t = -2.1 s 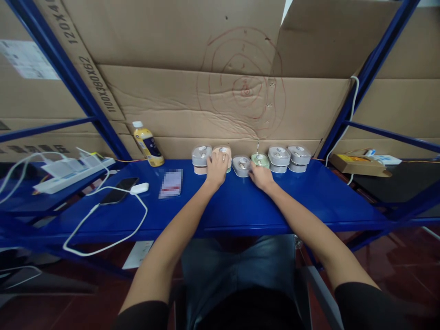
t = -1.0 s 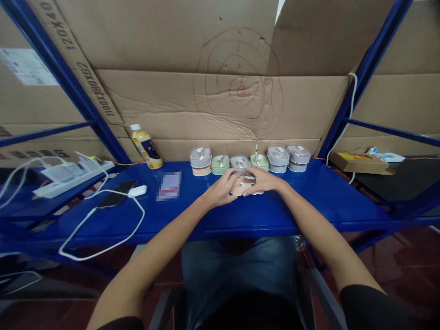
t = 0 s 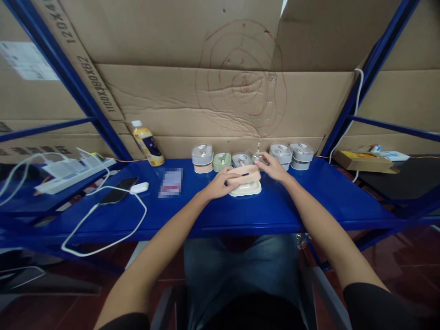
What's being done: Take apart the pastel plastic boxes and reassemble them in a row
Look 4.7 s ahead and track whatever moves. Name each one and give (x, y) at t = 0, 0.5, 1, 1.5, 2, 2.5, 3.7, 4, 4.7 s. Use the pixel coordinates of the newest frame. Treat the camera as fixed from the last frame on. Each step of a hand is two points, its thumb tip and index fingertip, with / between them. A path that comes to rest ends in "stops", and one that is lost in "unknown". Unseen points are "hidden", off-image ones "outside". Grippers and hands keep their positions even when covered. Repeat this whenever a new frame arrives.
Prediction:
peach plastic box: (244, 175) (246, 184) (243, 182) (242, 180) (242, 163) (257, 148) (263, 152) stops
green plastic box: (222, 161) (222, 161) (222, 161) (222, 161) (222, 162) (222, 162) (236, 185) (242, 185) (246, 183)
left hand: (240, 183)/(243, 176) (245, 194)/(244, 173) (244, 196)/(239, 166) (242, 191)/(236, 164) (233, 169)/(224, 154) (233, 177)/(230, 163) (238, 192)/(235, 178) (246, 199)/(243, 171) (246, 193)/(246, 186)
right hand: (254, 162)/(255, 158) (249, 176)/(248, 162) (241, 192)/(238, 172) (248, 193)/(240, 167) (248, 175)/(247, 154) (255, 156)/(264, 145) (241, 173)/(242, 167) (240, 195)/(235, 172) (258, 163)/(260, 158)

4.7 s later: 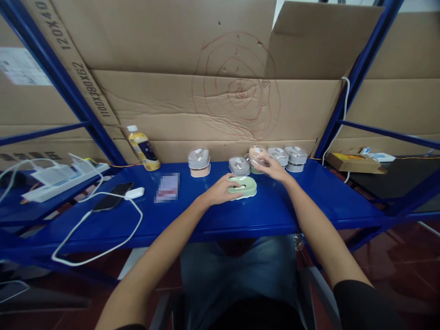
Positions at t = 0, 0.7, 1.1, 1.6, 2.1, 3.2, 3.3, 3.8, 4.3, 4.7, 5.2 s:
green plastic box: (243, 186) (241, 185) (243, 186) (241, 188) (228, 189) (228, 192) (227, 190) (224, 170) (223, 167) stops
gray plastic box: (199, 159) (199, 159) (199, 159) (199, 159) (199, 159) (199, 159) (199, 159) (199, 159) (202, 156) (203, 151) (240, 188)
left hand: (242, 196)/(242, 189) (241, 191)/(241, 181) (243, 200)/(234, 167) (243, 204)/(241, 172) (227, 202)/(227, 180) (228, 204)/(227, 188) (228, 204)/(227, 188) (225, 177)/(225, 167) (214, 159)/(195, 146) (209, 157)/(193, 147) (239, 200)/(239, 173)
right hand: (254, 166)/(256, 161) (251, 173)/(251, 164) (248, 192)/(240, 171) (242, 197)/(234, 176) (235, 193)/(232, 178) (237, 194)/(228, 180) (235, 191)/(228, 178) (242, 175)/(240, 171) (237, 183)/(236, 176) (238, 179)/(237, 174) (241, 200)/(234, 178)

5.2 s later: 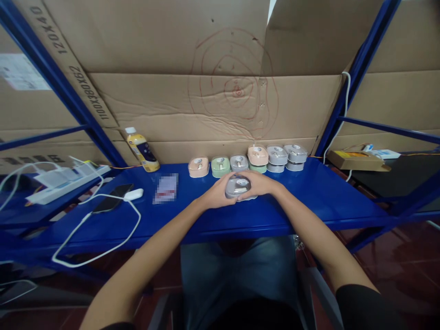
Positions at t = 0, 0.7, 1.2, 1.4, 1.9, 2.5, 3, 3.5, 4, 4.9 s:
gray plastic box: (238, 188) (240, 186) (237, 176) (241, 186) (238, 185) (237, 187) (231, 153) (240, 156) stops
peach plastic box: (199, 167) (199, 167) (199, 167) (199, 167) (199, 167) (199, 167) (199, 167) (199, 167) (199, 166) (232, 190)
left hand: (237, 200)/(237, 173) (237, 196)/(241, 188) (232, 184)/(235, 177) (238, 194)/(239, 177) (241, 198)/(233, 170) (240, 201)/(238, 175) (237, 160)/(220, 149) (242, 152)/(227, 148) (210, 171)/(195, 163) (235, 204)/(237, 177)
right hand: (239, 201)/(232, 178) (249, 172)/(253, 155) (251, 166)/(254, 152) (248, 180)/(246, 163) (241, 198)/(233, 175) (241, 199)/(233, 176) (280, 143)/(272, 143) (274, 147)/(267, 147) (272, 148)/(265, 151) (238, 204)/(230, 178)

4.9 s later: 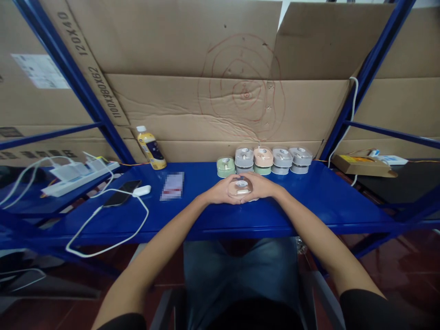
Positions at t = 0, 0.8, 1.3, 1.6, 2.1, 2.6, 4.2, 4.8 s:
peach plastic box: (241, 189) (245, 184) (242, 179) (244, 187) (245, 187) (245, 187) (240, 170) (224, 156)
left hand: (240, 204)/(242, 178) (242, 192)/(246, 187) (239, 187)/(241, 181) (244, 200)/(240, 176) (244, 202)/(239, 168) (245, 205)/(241, 171) (237, 183)/(226, 161) (233, 158)/(213, 154)
right hand: (242, 204)/(235, 178) (260, 162)/(259, 155) (257, 165)/(257, 155) (252, 190)/(246, 169) (245, 197)/(238, 176) (245, 198)/(238, 178) (266, 158)/(262, 153) (319, 150)/(308, 153)

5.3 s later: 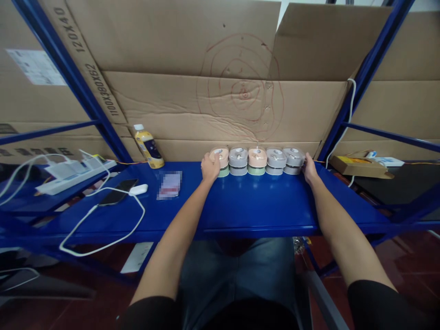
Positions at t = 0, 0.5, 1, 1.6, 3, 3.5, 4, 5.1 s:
peach plastic box: (257, 158) (241, 157) stops
green plastic box: (223, 171) (206, 171) (200, 172) stops
gray plastic box: (238, 157) (221, 157) stops
peach plastic box: (220, 157) (203, 157) stops
gray plastic box: (294, 157) (279, 157) (278, 156) (294, 144) (240, 188) (240, 186) (224, 162) (243, 186)
gray plastic box: (292, 170) (276, 170) (272, 166) stops
gray plastic box: (238, 171) (222, 171) stops
green plastic box: (256, 171) (241, 170) stops
gray plastic box: (276, 158) (260, 157) stops
gray plastic box: (274, 171) (259, 171) stops
left hand: (217, 154)/(210, 153) (200, 155)/(190, 154) (202, 156)/(191, 153) (205, 153)/(196, 144) (240, 198)/(242, 183) (238, 191)/(241, 187) (221, 169)/(223, 168) (245, 200)/(237, 170)
right hand: (306, 151)/(296, 155) (277, 162)/(285, 155) (272, 164)/(287, 152) (291, 150)/(301, 145) (255, 177)/(255, 168) (265, 164)/(261, 164) (270, 159)/(262, 159) (243, 195)/(240, 176)

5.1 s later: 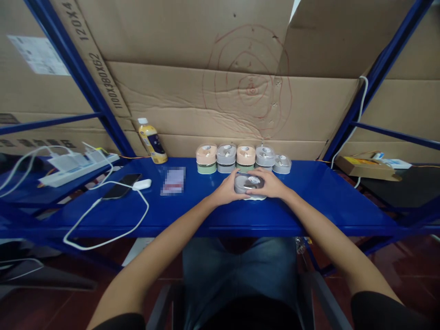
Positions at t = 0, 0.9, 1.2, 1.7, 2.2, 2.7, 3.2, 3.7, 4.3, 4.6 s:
gray plastic box: (249, 184) (249, 187) (248, 187) (250, 188) (312, 176) (299, 163) (302, 164) stops
gray plastic box: (282, 164) (282, 164) (282, 164) (282, 164) (282, 164) (282, 164) (282, 166) (289, 179) (249, 188) (252, 187)
left hand: (249, 198)/(242, 168) (250, 202)/(246, 173) (250, 203)/(244, 172) (247, 202)/(242, 173) (246, 192)/(243, 177) (246, 192)/(244, 180) (246, 193)/(244, 182) (248, 195)/(245, 179) (246, 202)/(243, 171) (246, 196)/(248, 187)
right hand: (247, 193)/(245, 174) (245, 193)/(243, 175) (245, 194)/(242, 176) (252, 201)/(247, 177) (310, 179)/(321, 171) (300, 162)/(313, 159) (276, 175)/(280, 162) (278, 180)/(289, 173) (246, 193)/(244, 172) (262, 174)/(265, 162)

